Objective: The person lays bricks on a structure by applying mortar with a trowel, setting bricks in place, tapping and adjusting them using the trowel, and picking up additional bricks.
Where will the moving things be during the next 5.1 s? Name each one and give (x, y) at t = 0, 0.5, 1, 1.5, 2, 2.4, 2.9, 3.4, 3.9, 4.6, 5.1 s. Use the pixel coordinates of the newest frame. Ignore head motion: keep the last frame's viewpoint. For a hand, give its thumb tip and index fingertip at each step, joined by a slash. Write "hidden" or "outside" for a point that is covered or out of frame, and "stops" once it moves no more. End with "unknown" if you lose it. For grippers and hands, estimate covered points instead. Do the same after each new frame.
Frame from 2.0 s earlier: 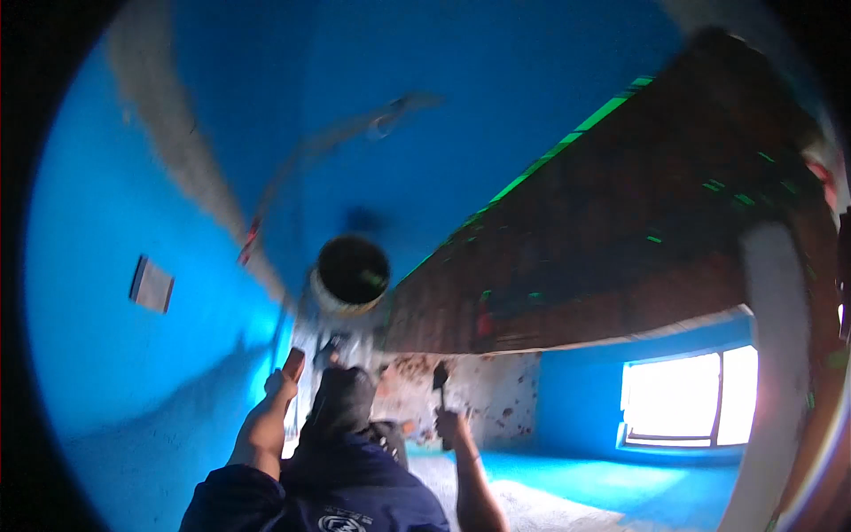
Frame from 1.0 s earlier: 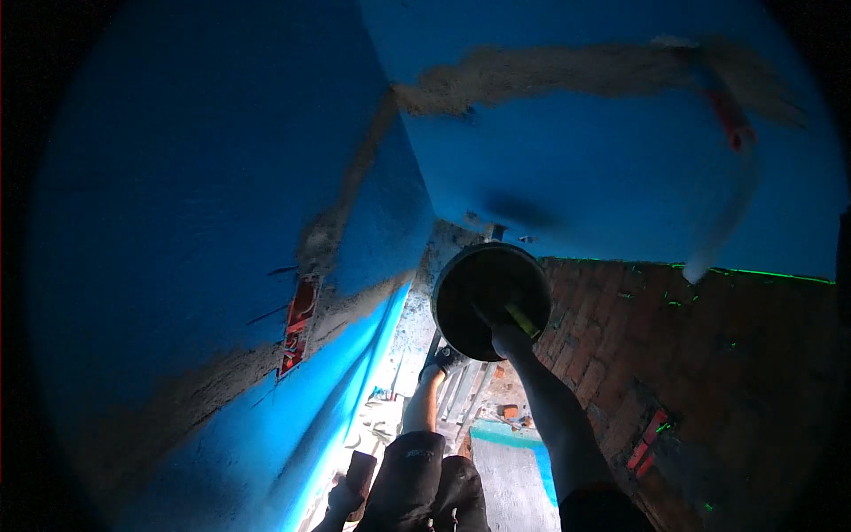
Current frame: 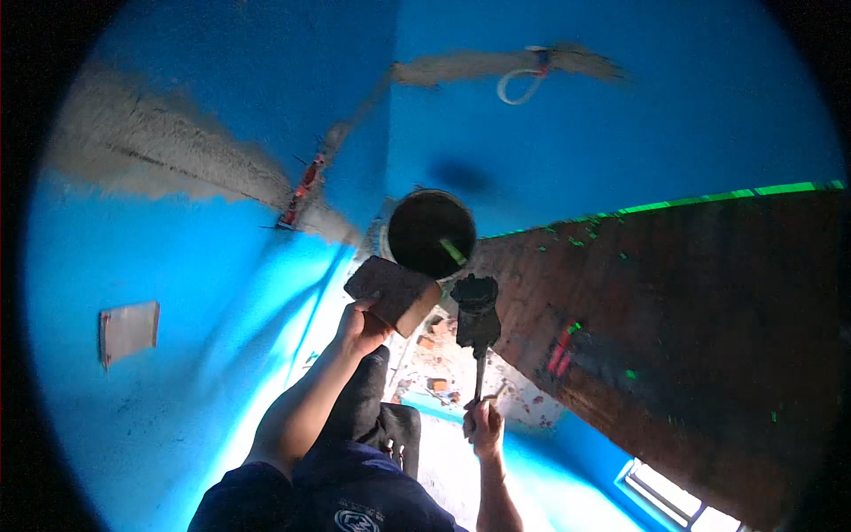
metal trowel: (479, 343) (503, 424) (517, 448) (543, 436) (539, 457) (549, 444) (540, 425) (552, 423) (507, 456) (445, 520) outside
red clay brick: (392, 294) (478, 378) (524, 377) (489, 386) (463, 399) (489, 385) (547, 389) (545, 387) (556, 484) hidden hidden
left hand: (372, 299)/(383, 295) (462, 376)/(474, 370) (499, 358)/(516, 353) (470, 354)/(490, 365) (468, 389)/(479, 390) (465, 367)/(479, 366) (529, 370)/(533, 384) (519, 367)/(539, 373) (580, 475)/(567, 463) unknown
right hand: (484, 400)/(468, 410) (459, 481)/(467, 475) (469, 499)/(487, 494) (515, 499)/(529, 492) (551, 523)/(565, 513) (503, 506)/(514, 504) (485, 468)/(506, 464) (493, 469)/(512, 467) (448, 479)/(454, 474) (388, 509)/(391, 507) (367, 521)/(370, 517)

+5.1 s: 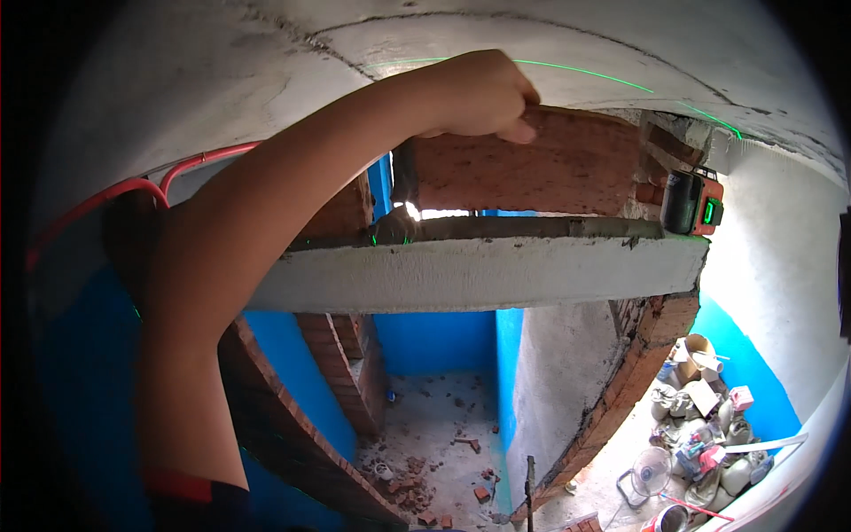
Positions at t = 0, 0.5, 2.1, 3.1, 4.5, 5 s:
metal trowel: (529, 487) (555, 475) (607, 208) (622, 210) (506, 299) (378, 326)
red clay brick: (519, 162) (470, 178) (460, 184) (453, 185) (460, 188) (461, 186)
left hand: (528, 141)/(532, 107) (467, 153)/(475, 132) (455, 165)/(468, 137) (454, 166)/(463, 138) (458, 171)/(483, 133) (459, 174)/(484, 135)
right hand: outside outside/(561, 531) (628, 327)/(627, 284) (622, 347)/(632, 302) (518, 401)/(498, 412) (440, 399)/(446, 396)

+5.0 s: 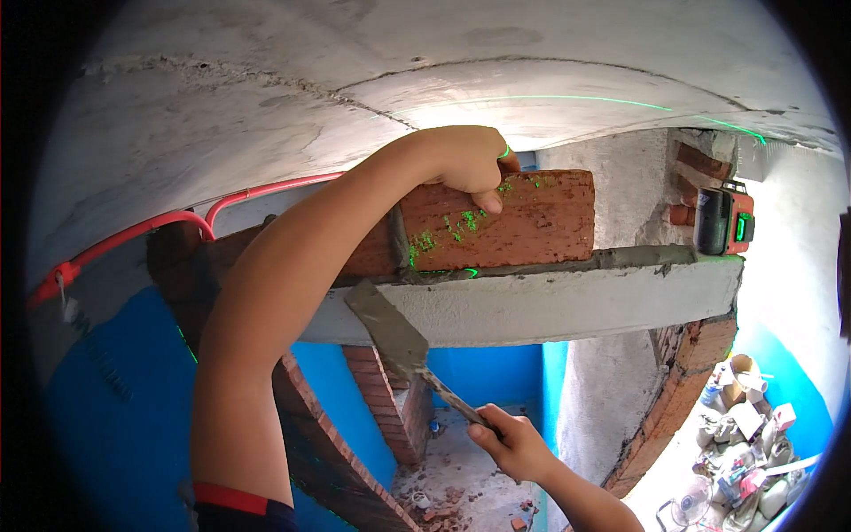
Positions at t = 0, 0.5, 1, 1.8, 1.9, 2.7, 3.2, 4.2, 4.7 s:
metal trowel: (415, 359) (434, 326) (521, 337) (432, 294) (438, 295) (599, 361) (557, 517) outside outside
left hand: (487, 212)/(511, 170) (487, 212)/(510, 172) (481, 211)/(508, 168) (484, 212)/(506, 173) (483, 212)/(504, 173) (485, 205)/(492, 169) (440, 516)/(447, 502) outside outside
right hand: (472, 429)/(479, 426) (477, 400)/(483, 401) (563, 404)/(565, 405) (502, 369)/(517, 367) (506, 369)/(519, 368) (620, 434)/(631, 427) outside outside outside

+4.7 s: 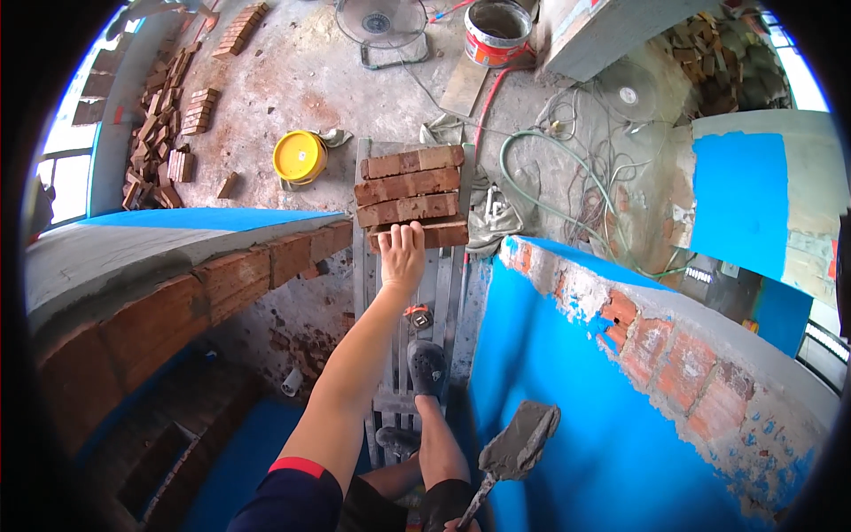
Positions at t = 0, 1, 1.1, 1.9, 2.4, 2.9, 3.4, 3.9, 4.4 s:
metal trowel: (505, 459) (441, 483) outside hidden hidden hidden hidden hidden hidden
red clay brick: (419, 237) outside hidden hidden hidden hidden hidden hidden hidden
left hand: (413, 247)/(410, 224) outside outside unknown
right hand: (450, 527)/(445, 531) outside outside unknown

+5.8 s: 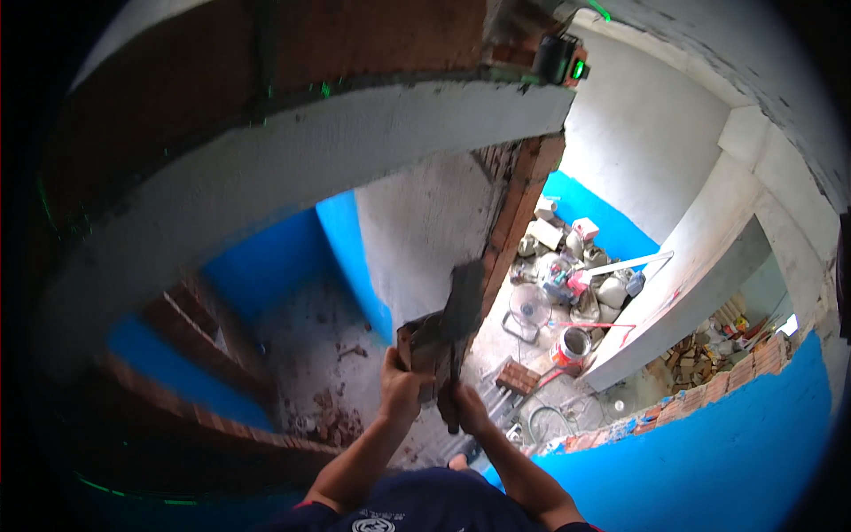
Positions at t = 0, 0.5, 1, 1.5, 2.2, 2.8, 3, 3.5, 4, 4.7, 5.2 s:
metal trowel: (460, 326) (489, 370) hidden hidden hidden hidden hidden hidden hidden (544, 462) (528, 447)
red clay brick: (425, 354) (397, 353) (447, 389) (508, 362) (555, 353) (540, 354) (539, 354) (545, 362) (561, 389) (528, 466) (528, 463)
red and black laser level: (561, 61) (561, 61) (561, 61) (561, 61) (547, 63) (543, 64) (540, 62) (536, 61) (630, 145) (470, 409) (490, 405)
left hand: (428, 376)/(411, 351) (385, 374)/(385, 331) (459, 368)/(461, 356) (566, 163)/(567, 140) (571, 46)/(512, 40) (561, 41)/(522, 56) (556, 41)/(528, 52) (553, 55)/(518, 47) (644, 139)/(626, 129) (465, 416)/(455, 401) (482, 409)/(488, 401)
right hand: (458, 383)/(445, 409) (485, 400)/(455, 407) (466, 378)/(443, 385) (520, 345)/(502, 349) (552, 343)/(537, 346) (552, 341)/(537, 345) (553, 343)/(538, 347) (560, 355)/(544, 357) (568, 385)/(553, 377) (539, 469)/(530, 459) (532, 465)/(512, 459)

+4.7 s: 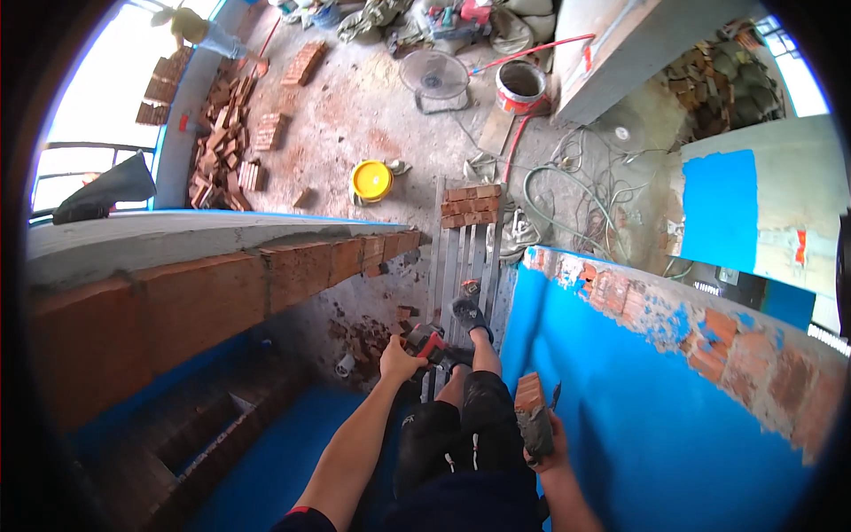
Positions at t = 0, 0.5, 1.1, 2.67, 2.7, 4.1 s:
metal trowel: (556, 396) (534, 327) (540, 333) (393, 457) (401, 462) (450, 473)
red clay brick: (533, 416) (541, 370) (534, 365) (470, 441) (475, 436) (525, 410)
red and black laser level: (425, 344) (458, 266) (465, 249) hidden hidden hidden
left hand: (425, 360)/(402, 341) (453, 276)/(453, 261) (476, 283)/(465, 269) (470, 442)/(480, 443) (473, 438)/(482, 436) (526, 412)/(535, 414)
right hand: (552, 410)/(533, 405) (547, 371)/(518, 370) (542, 366)/(519, 368) (381, 445)/(377, 432) (385, 451)/(381, 439) (433, 469)/(430, 460)

